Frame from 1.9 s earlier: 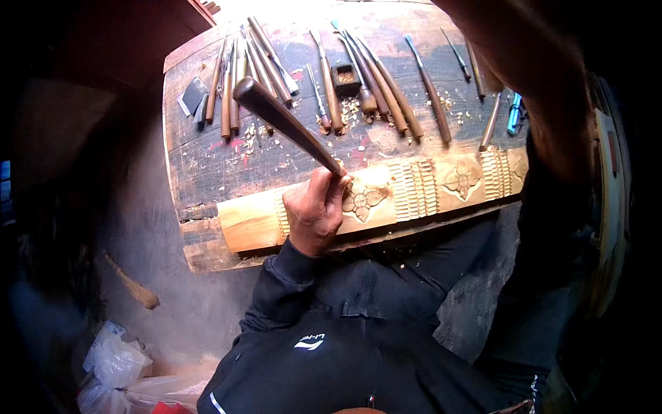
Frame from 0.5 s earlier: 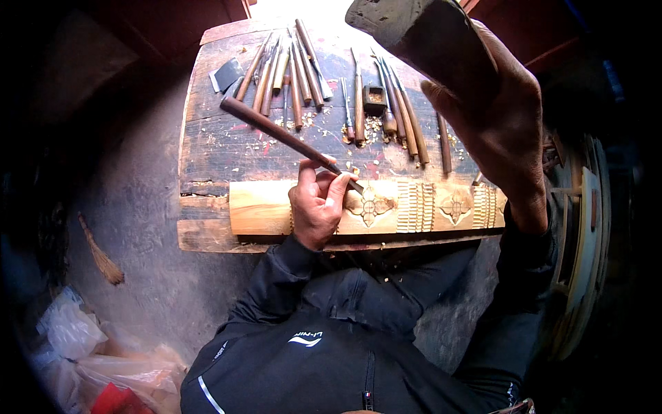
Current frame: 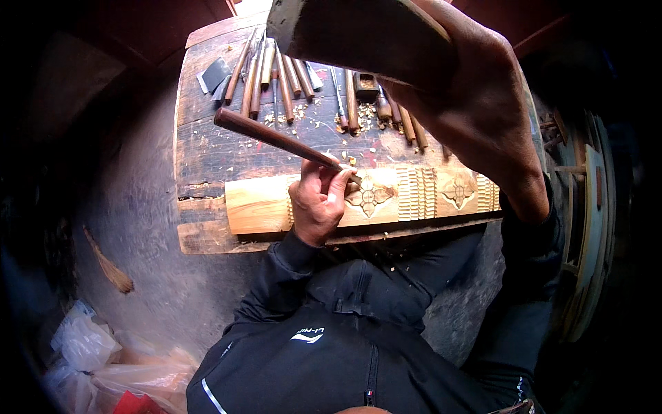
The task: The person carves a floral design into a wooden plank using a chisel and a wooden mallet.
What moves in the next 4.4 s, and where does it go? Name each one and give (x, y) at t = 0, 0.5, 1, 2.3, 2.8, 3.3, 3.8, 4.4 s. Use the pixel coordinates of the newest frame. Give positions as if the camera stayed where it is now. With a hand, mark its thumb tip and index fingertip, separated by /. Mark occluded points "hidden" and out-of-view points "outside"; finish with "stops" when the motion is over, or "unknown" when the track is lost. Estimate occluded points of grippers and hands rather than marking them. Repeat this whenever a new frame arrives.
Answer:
long dark-handled chisel: (289, 145) (298, 142) (293, 145) (291, 132) (331, 120) (410, 148) (426, 165) (433, 166)
wooden mallet: (367, 36) (343, 38) (288, 76) (505, 130) (511, 157) (537, 155) (552, 179) (562, 177)
left hand: (346, 172)/(336, 159) (345, 173)/(337, 160) (339, 175)/(334, 166) (337, 181)/(340, 172) (345, 178)/(352, 172) (354, 189)/(369, 172) (354, 194)/(374, 175) (359, 194)/(376, 177)
right hand: (384, 64)/outside (383, 71)/outside (328, 31)/outside (474, 153)/(488, 127) (481, 179)/(494, 156) (506, 167)/(525, 144) (539, 159)/(558, 132) (557, 145)/(566, 120)

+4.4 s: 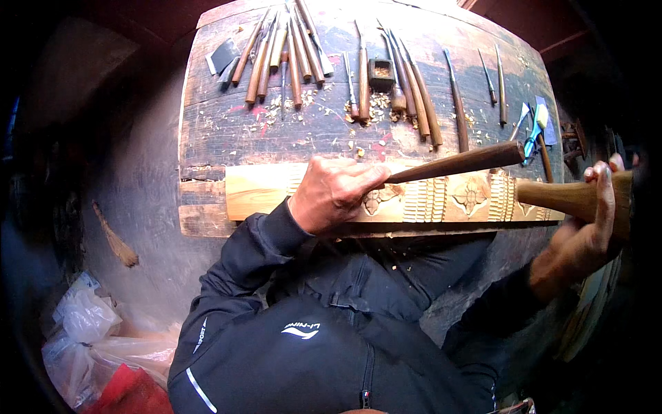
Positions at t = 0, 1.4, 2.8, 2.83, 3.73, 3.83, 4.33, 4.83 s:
long dark-handled chisel: (447, 167) (284, 112) (294, 116) (294, 116) (339, 119) (329, 125) (350, 122) (341, 118)
wooden mallet: (584, 201) (518, 178) (513, 148) (513, 147) (382, 33) outside hidden outside
left hand: (365, 189)/(385, 172) (338, 172)/(339, 162) (350, 176)/(343, 166) (350, 176)/(343, 166) (357, 184)/(353, 177) (350, 173)/(345, 164) (356, 176)/(355, 165) (357, 178)/(353, 169)
right hand: (583, 164)/(595, 138) (478, 182)/(516, 138) (458, 176)/(487, 128) (458, 177)/(486, 129) (435, 20)/outside outside outside (452, 30)/outside

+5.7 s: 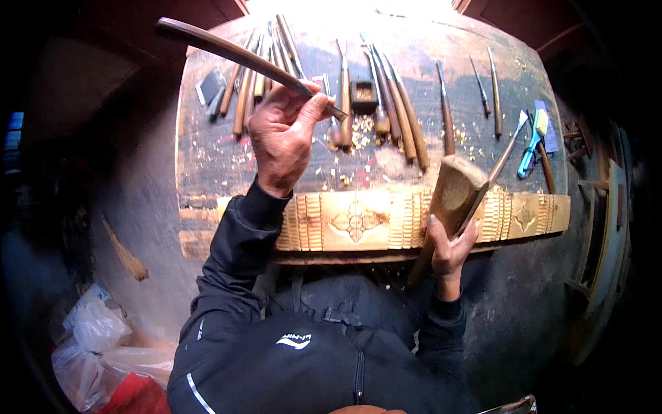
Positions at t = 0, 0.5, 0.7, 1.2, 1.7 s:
long dark-handled chisel: (257, 64) (297, 72) (312, 90) (320, 77) (320, 77)
small short-handled chisel: (331, 117) (331, 117) (331, 117) (332, 103) (317, 115)
left hand: (320, 98)/(320, 86) (309, 110)/(303, 114) (315, 126)/(309, 113) (324, 123)/(329, 122) (324, 100)/(329, 94)

